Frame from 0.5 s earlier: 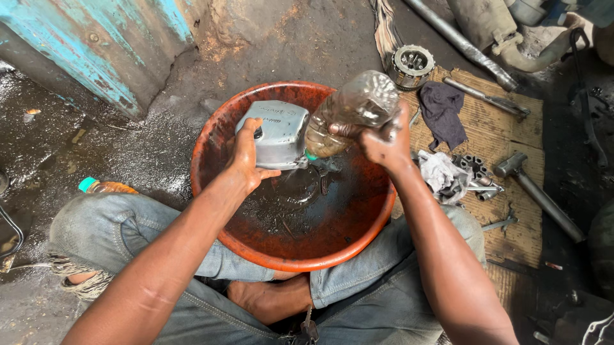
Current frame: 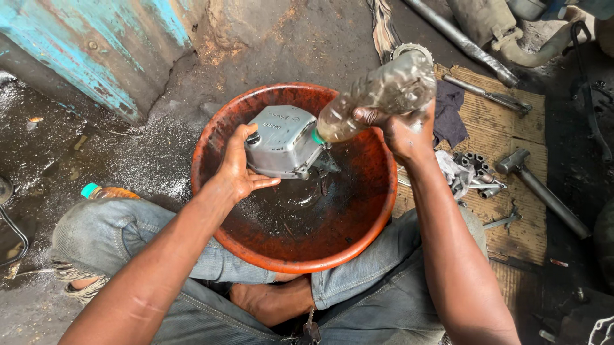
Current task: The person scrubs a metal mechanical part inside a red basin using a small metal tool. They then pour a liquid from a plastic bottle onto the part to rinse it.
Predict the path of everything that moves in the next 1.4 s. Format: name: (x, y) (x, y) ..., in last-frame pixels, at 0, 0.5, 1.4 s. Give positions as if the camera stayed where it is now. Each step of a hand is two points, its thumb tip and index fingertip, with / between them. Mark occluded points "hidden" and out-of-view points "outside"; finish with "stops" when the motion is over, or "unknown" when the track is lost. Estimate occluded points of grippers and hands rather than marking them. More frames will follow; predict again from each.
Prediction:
clear plastic bottle with green cap: (377, 98) (397, 91) (407, 90)
left hand: (253, 125)/(255, 143) (269, 131)/(258, 137) (278, 136)/(253, 126)
right hand: (363, 112)/(394, 74) (401, 85)/(397, 90) (439, 65)/(409, 70)

